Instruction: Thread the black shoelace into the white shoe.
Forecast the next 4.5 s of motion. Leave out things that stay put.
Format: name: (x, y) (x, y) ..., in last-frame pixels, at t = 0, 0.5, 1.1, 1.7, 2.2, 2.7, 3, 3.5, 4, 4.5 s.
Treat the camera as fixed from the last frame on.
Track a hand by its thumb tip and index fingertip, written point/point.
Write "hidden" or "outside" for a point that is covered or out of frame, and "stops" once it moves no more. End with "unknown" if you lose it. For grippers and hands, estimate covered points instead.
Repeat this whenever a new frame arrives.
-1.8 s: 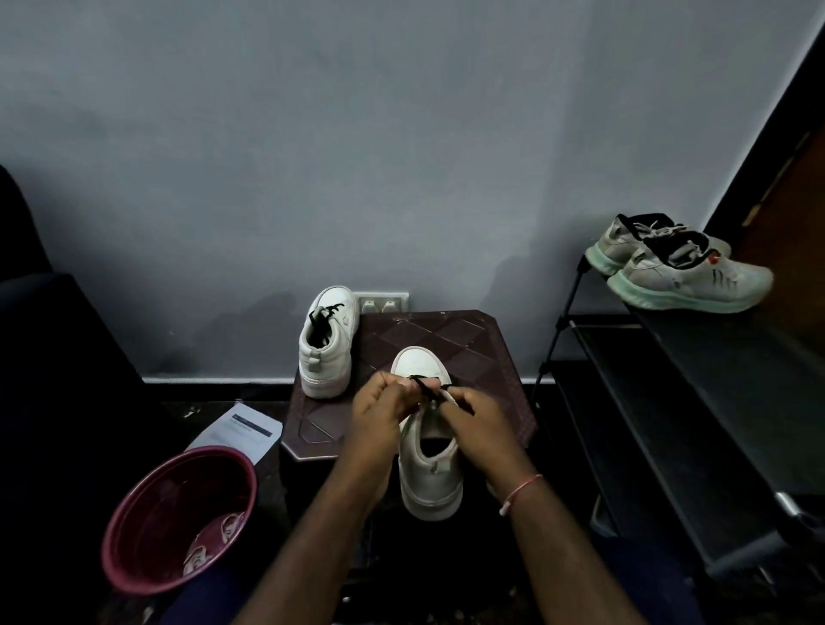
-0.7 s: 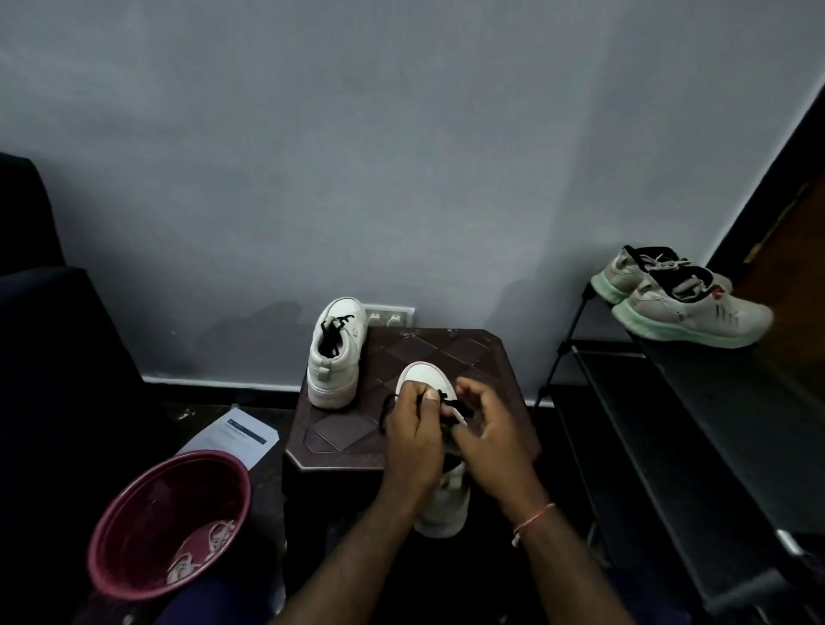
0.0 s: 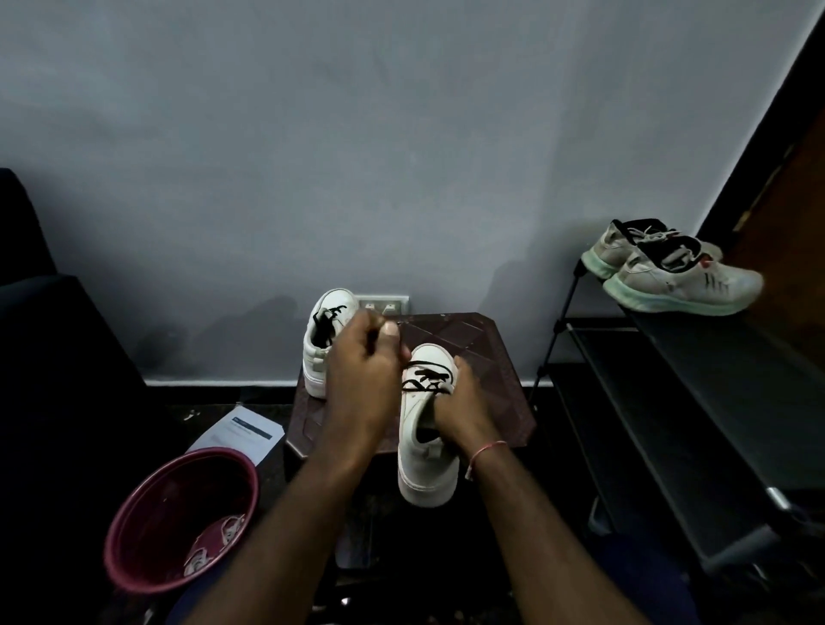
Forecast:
black shoelace: (423, 379) (443, 384) (430, 376) (427, 384) (419, 385) (415, 386) (418, 372) (470, 347) (501, 331) (423, 383)
left hand: (390, 323)/(399, 341) (442, 362)/(423, 388) (417, 395)/(410, 386) (416, 344)/(422, 364) (414, 378)/(414, 409) (397, 331)/(416, 350) (415, 323)/(441, 337) (481, 303)/(487, 334) (486, 304)/(499, 283) (421, 389)/(417, 405)
right hand: (442, 402)/(445, 362) (430, 398)/(453, 365) (435, 398)/(464, 358) (444, 397)/(462, 359) (440, 393)/(459, 357) (436, 382)/(442, 352) (416, 358)/(420, 326) (512, 282)/(512, 287) (577, 253)/(580, 252) (431, 385)/(430, 387)

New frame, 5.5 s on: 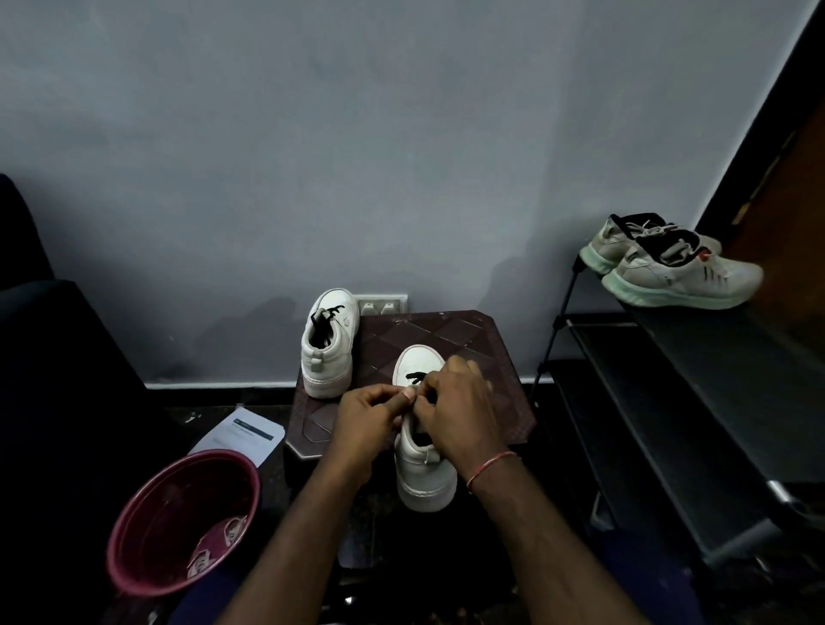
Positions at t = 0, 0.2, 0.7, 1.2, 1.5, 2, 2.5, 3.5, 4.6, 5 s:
black shoelace: (416, 380) (416, 380) (401, 381) (412, 383) (392, 370) (411, 382) (389, 380) (416, 382) stops
left hand: (413, 393)/(418, 397) (405, 389)/(415, 397) (366, 348)/(378, 356) (402, 403)/(394, 419) (359, 321)/(377, 330) (404, 390)/(397, 405) (340, 326)/(345, 334) (409, 386)/(403, 401) (403, 378)/(396, 396) (411, 384)/(411, 392)
right hand: (414, 386)/(421, 395) (415, 390)/(417, 396) (421, 410)/(422, 390) (412, 413)/(421, 392) (421, 410)/(422, 392) (411, 407)/(423, 392) (426, 402)/(420, 393) (430, 391)/(435, 395) (436, 375)/(437, 390) (430, 382)/(428, 381)

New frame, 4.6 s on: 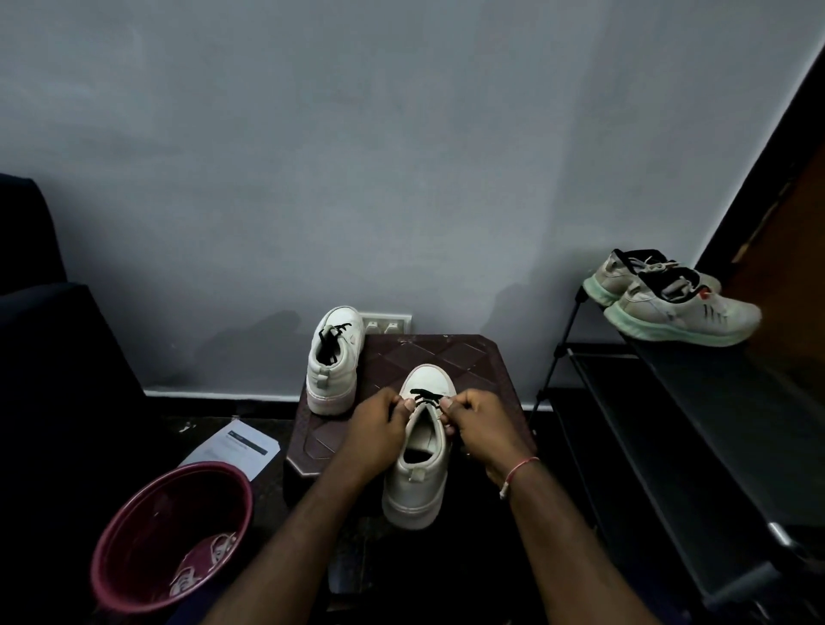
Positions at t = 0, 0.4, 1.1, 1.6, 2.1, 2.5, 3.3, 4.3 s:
white sneaker: (421, 446) (424, 448) (423, 448) (423, 449) (422, 435) (424, 435) (428, 434) (423, 409)
black shoelace: (427, 398) (421, 399) (423, 397) (423, 397) (423, 385) (443, 403) (461, 416) (481, 387)
left hand: (408, 399)/(401, 416) (416, 406)/(416, 413) (414, 407)/(414, 417) (413, 403)/(413, 416) (394, 390)/(394, 398) (416, 377)/(423, 391) (442, 416)/(450, 410) (436, 382)/(446, 371)
right hand: (441, 397)/(441, 412) (435, 404)/(433, 403) (433, 408)/(433, 410) (426, 405)/(445, 424) (438, 393)/(438, 402) (431, 372)/(430, 413) (463, 416)/(469, 439) (518, 400)/(512, 428)

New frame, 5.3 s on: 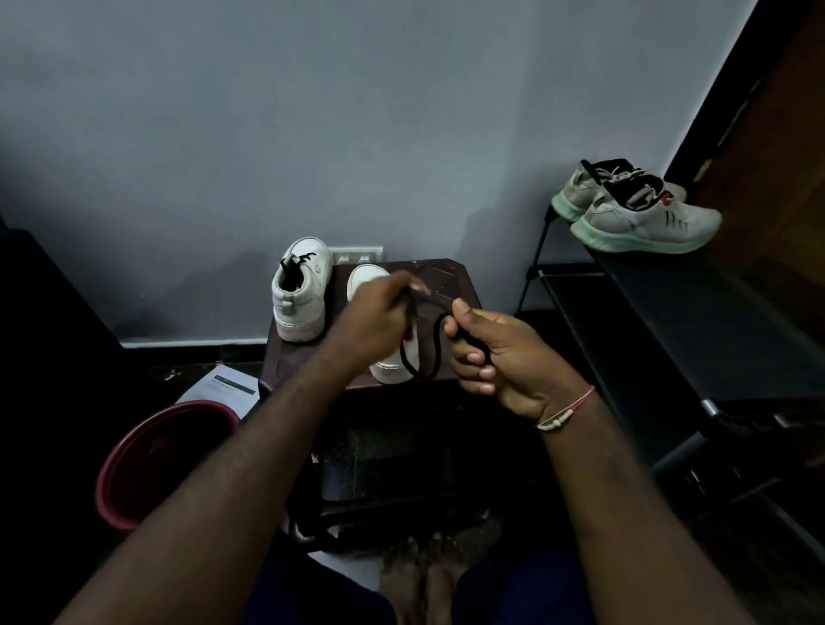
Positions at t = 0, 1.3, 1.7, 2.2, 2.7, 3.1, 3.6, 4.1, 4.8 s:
black shoelace: (433, 345) (376, 289) (385, 309) (429, 307) (453, 319) (404, 318) (491, 358) (422, 332) (400, 308)
left hand: (401, 298)/(424, 302) (376, 298)/(369, 315) (384, 277)/(396, 283) (413, 304)/(410, 280) (415, 297)/(410, 305) (483, 358)/(495, 335) (459, 369)/(464, 357) (399, 308)/(414, 307) (411, 316)/(403, 290)
right hand: (455, 303)/(451, 333) (389, 293)/(397, 314) (389, 270)/(398, 295) (408, 274)/(404, 298) (497, 344)/(491, 366) (518, 364)/(504, 385) (587, 326)/(575, 333) (440, 346)/(434, 389) (412, 305)/(429, 325)

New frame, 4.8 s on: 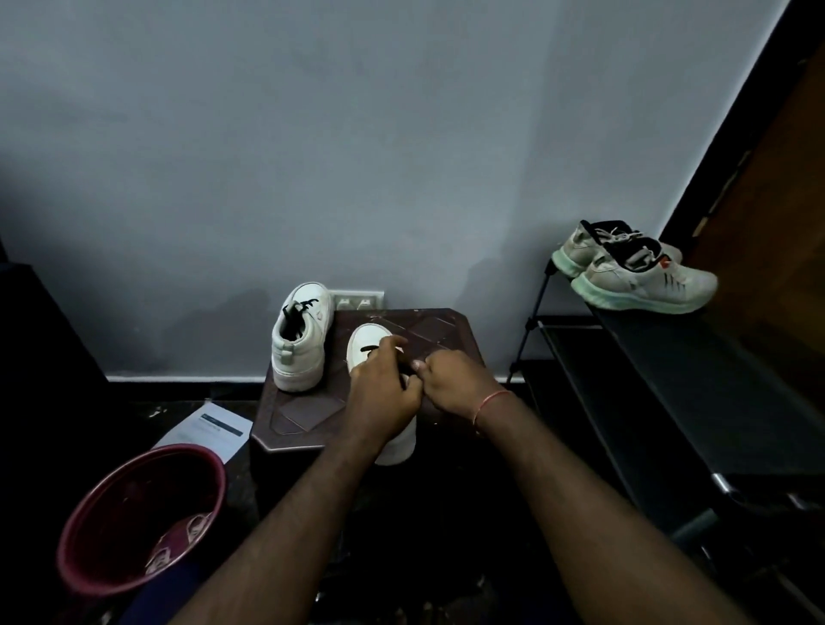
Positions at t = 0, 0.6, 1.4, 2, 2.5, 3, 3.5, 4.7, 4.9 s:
white sneaker: (383, 396) (393, 407) (390, 402) (390, 403) (391, 401) (389, 401) (382, 391) (362, 343) (367, 348)
white sneaker: (302, 338) (302, 338) (302, 338) (302, 338) (302, 338) (302, 338) (306, 331) (318, 347) (323, 341)
black shoelace: (402, 363) (414, 359) (400, 364) (390, 366) (393, 365) (387, 362) (383, 360) (361, 316) (370, 318)
left hand: (414, 373)/(406, 345) (405, 348)/(409, 358) (394, 353)/(405, 345) (401, 386)/(407, 374) (389, 381)/(392, 366) (398, 391)/(382, 372) (327, 330)/(317, 319) (328, 378)/(311, 336) (327, 378)/(314, 329)
right hand: (415, 360)/(431, 381) (396, 317)/(416, 357) (408, 353)/(405, 352) (416, 403)/(402, 382) (405, 381)/(400, 375) (402, 395)/(391, 379) (365, 414)/(379, 386) (347, 370)/(319, 321) (334, 383)/(316, 346)

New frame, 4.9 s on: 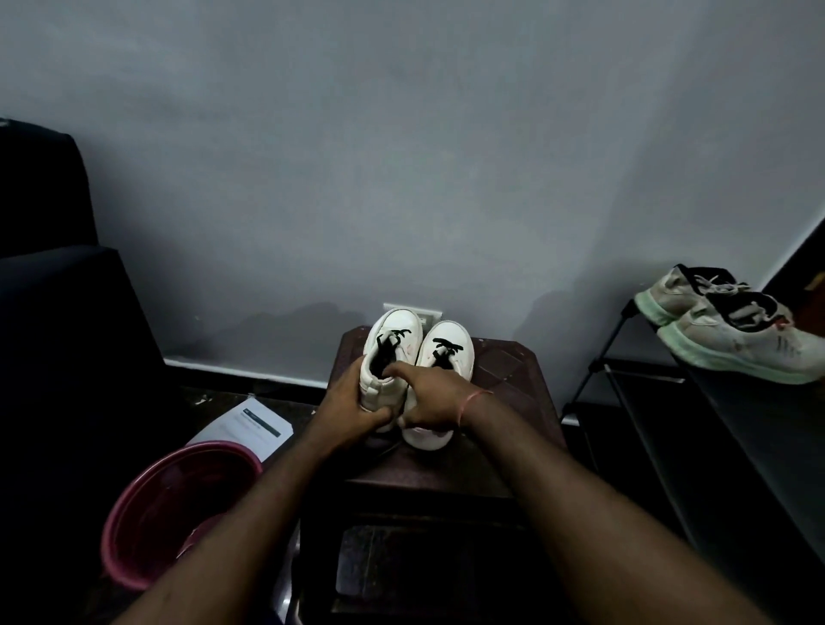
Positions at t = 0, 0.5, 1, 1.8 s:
white sneaker: (438, 381) (528, 392) outside outside
white sneaker: (387, 365) (484, 346) outside outside
black shoelace: (445, 350) hidden hidden outside
left hand: (393, 409)/(385, 354) (473, 337)/(464, 321) outside outside
right hand: (400, 416)/(384, 372) (484, 338)/(491, 343) outside outside

